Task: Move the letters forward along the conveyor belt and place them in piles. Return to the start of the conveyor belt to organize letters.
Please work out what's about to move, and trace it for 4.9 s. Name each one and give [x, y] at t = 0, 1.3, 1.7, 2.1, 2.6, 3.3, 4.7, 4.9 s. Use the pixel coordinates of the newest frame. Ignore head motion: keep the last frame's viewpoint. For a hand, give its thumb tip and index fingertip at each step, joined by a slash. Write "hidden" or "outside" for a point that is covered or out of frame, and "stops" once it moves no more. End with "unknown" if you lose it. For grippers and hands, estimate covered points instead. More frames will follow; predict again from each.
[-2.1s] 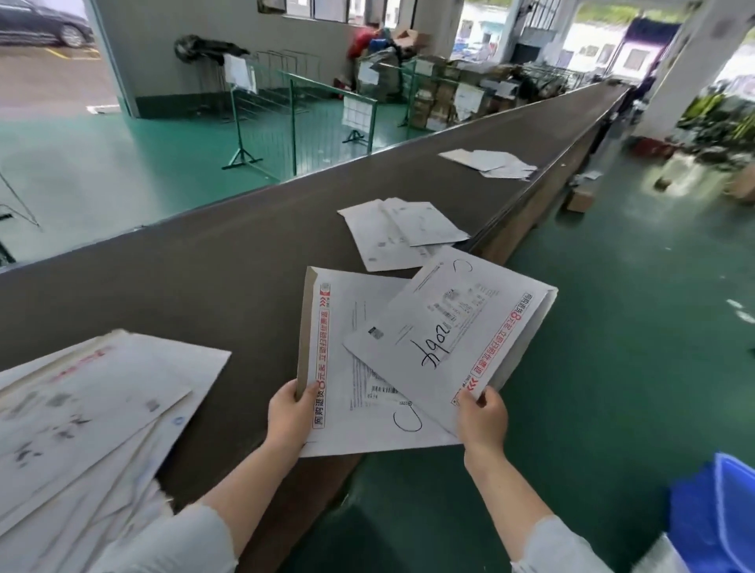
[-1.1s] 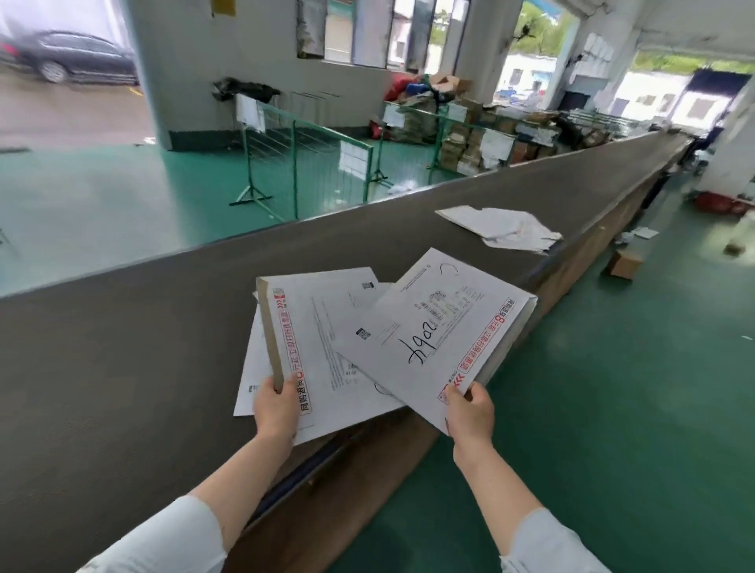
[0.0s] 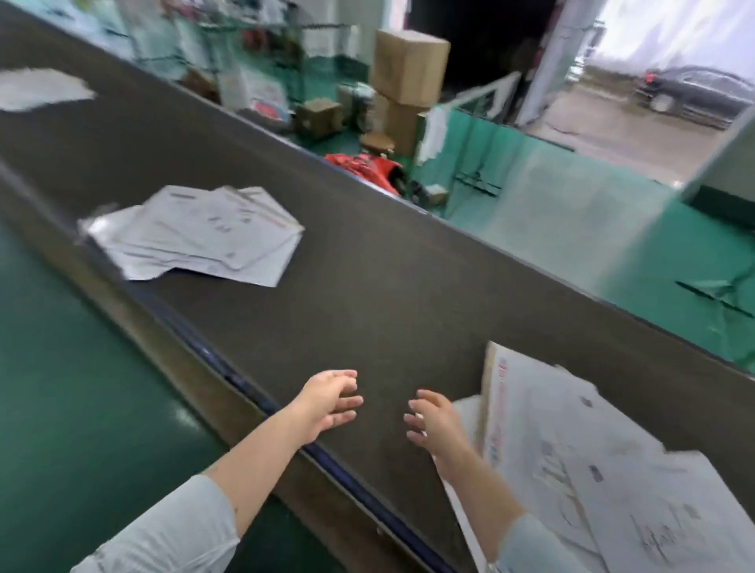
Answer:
left hand: [349, 380]/[358, 375] outside outside outside outside outside outside outside
right hand: [411, 405]/[415, 394] outside outside outside outside outside outside outside

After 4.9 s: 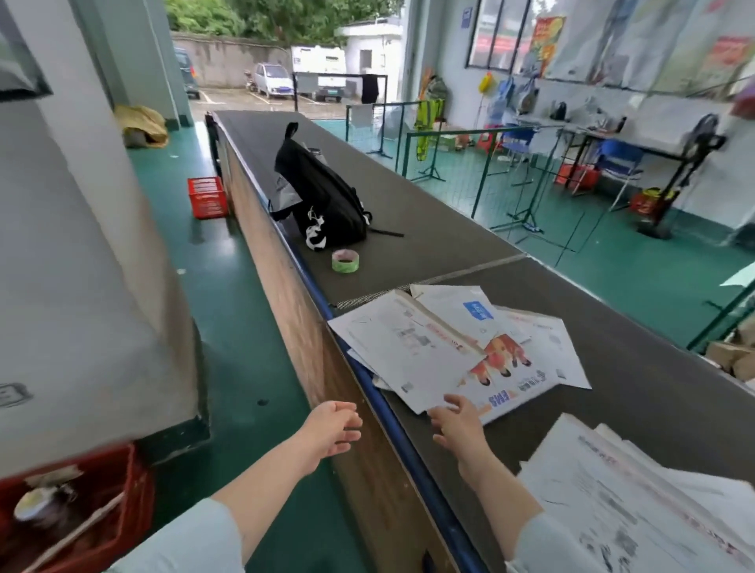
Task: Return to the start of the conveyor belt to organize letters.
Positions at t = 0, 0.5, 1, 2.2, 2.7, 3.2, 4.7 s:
white envelope marked D with red lettering and QR codes: [407, 348] [398, 346] [399, 353] [406, 359] [458, 360] [458, 381] [441, 324]
left hand: [351, 412]/[357, 407] [357, 336]/[351, 335] [359, 328]/[364, 322] [386, 317]/[380, 314] [429, 310]/[429, 313] [433, 333]/[430, 336] [415, 292]/[414, 294]
right hand: [431, 409]/[443, 398] [425, 343]/[441, 336] [425, 339]/[451, 331] [438, 358]/[451, 370] [481, 384]/[486, 387] [491, 396]/[495, 397] [465, 327]/[470, 327]

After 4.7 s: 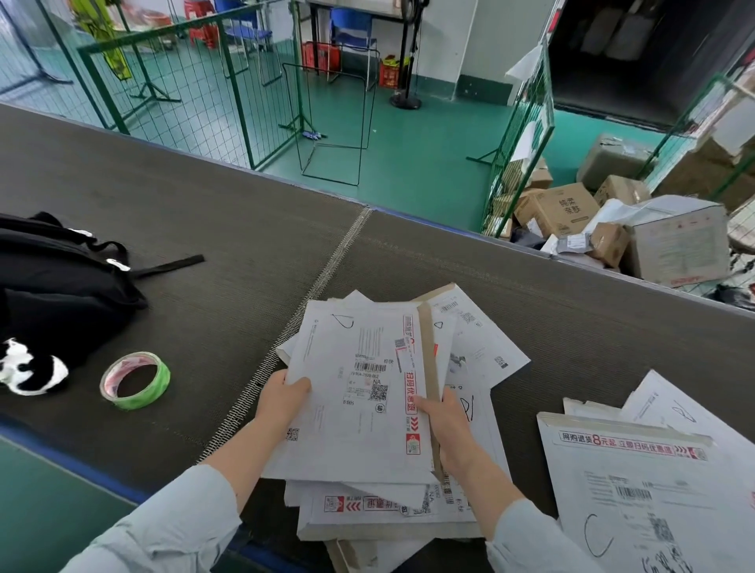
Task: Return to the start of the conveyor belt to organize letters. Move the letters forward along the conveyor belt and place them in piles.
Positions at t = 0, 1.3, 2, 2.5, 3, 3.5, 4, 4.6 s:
white envelope marked D with red lettering and QR codes: [360, 390] [445, 402] outside outside hidden hidden hidden hidden
left hand: [307, 382]/[307, 383] [378, 393]/[373, 385] outside outside unknown
right hand: [411, 401]/[412, 389] [512, 409]/[516, 403] outside unknown

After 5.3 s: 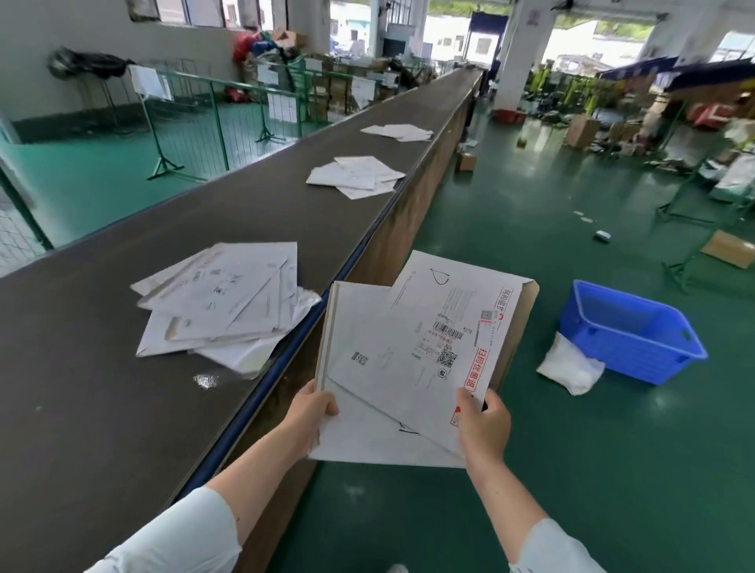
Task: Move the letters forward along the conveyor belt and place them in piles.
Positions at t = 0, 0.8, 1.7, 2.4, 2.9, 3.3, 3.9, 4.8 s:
white envelope marked D with red lettering and QR codes: [432, 345] [463, 207] [487, 154] [479, 132] [449, 126] [427, 115] [418, 116] [422, 121]
white envelope marked D with orange-red banner: [360, 419] [420, 242] [460, 179] [459, 151] [438, 139] [426, 127] [401, 119] [410, 145]
left hand: [336, 417]/[340, 390] [405, 242]/[411, 232] [450, 177]/[452, 172] [451, 150]/[453, 146] [433, 133]/[431, 132] [422, 123]/[419, 124] [405, 125]/[398, 124] [416, 151]/[409, 152]
right hand: [463, 394]/[458, 385] [479, 228]/[476, 223] [498, 167]/[497, 163] [488, 141]/[487, 139] [460, 133]/[458, 132] [436, 122]/[434, 123] [421, 123]/[418, 119] [420, 146]/[415, 149]

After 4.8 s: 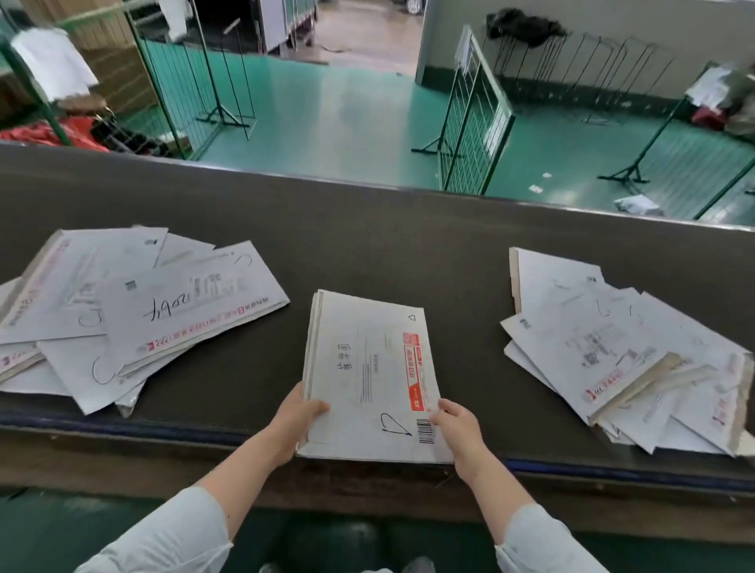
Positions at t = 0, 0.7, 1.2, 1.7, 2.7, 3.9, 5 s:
white envelope marked D with orange-red banner: [372, 378] [362, 395] [496, 338] [620, 338] stops
EMS envelope with athletes picture and blue-printed back: hidden hidden [396, 371] [414, 369] [434, 321] [394, 395] [279, 303]
white envelope with blue airmail label: hidden hidden hidden hidden [419, 391] [426, 347] [154, 319]
left hand: [327, 407]/[326, 386] [309, 425]/[305, 410] [375, 393]/[372, 385] [394, 401]/[388, 393] [382, 413]/[379, 410] [362, 432]/[362, 430] [149, 388]/[151, 380]
right hand: [430, 415]/[436, 402] [411, 442]/[408, 437] [536, 377]/[529, 371] [554, 372]/[543, 375] [499, 335]/[493, 340] [478, 396]/[481, 368] [351, 321]/[344, 323]

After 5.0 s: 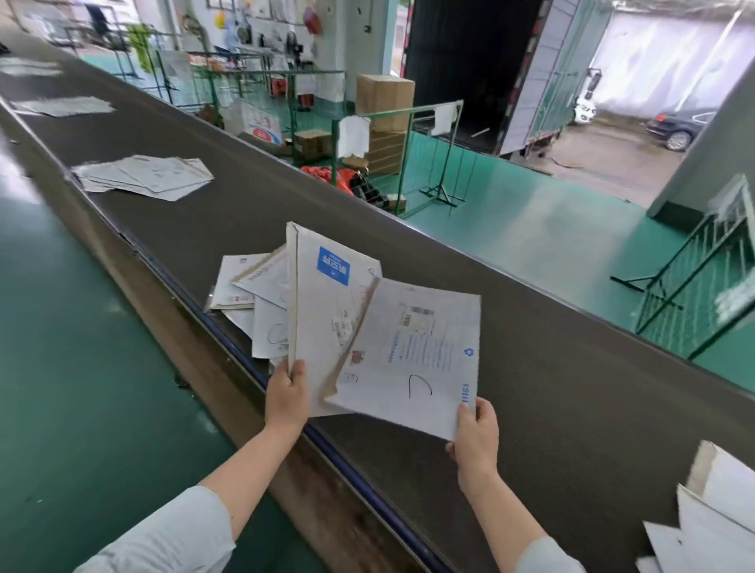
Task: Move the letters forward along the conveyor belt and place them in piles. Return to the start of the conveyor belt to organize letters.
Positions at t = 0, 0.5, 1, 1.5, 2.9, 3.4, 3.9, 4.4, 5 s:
EMS envelope with athletes picture and blue-printed back: [410, 354] [366, 317] [362, 299] [362, 299] hidden hidden hidden hidden hidden
white envelope with blue airmail label: [328, 317] [190, 293] [171, 301] [276, 261] hidden hidden hidden hidden hidden
left hand: [300, 360]/[303, 356] [144, 328]/[156, 326] [104, 330]/[115, 331] [171, 295]/[182, 294] outside outside outside outside outside
right hand: [464, 403]/[457, 401] [322, 350]/[356, 341] [246, 333]/[247, 333] [285, 301]/[290, 299] [20, 192]/[32, 191] outside outside outside outside

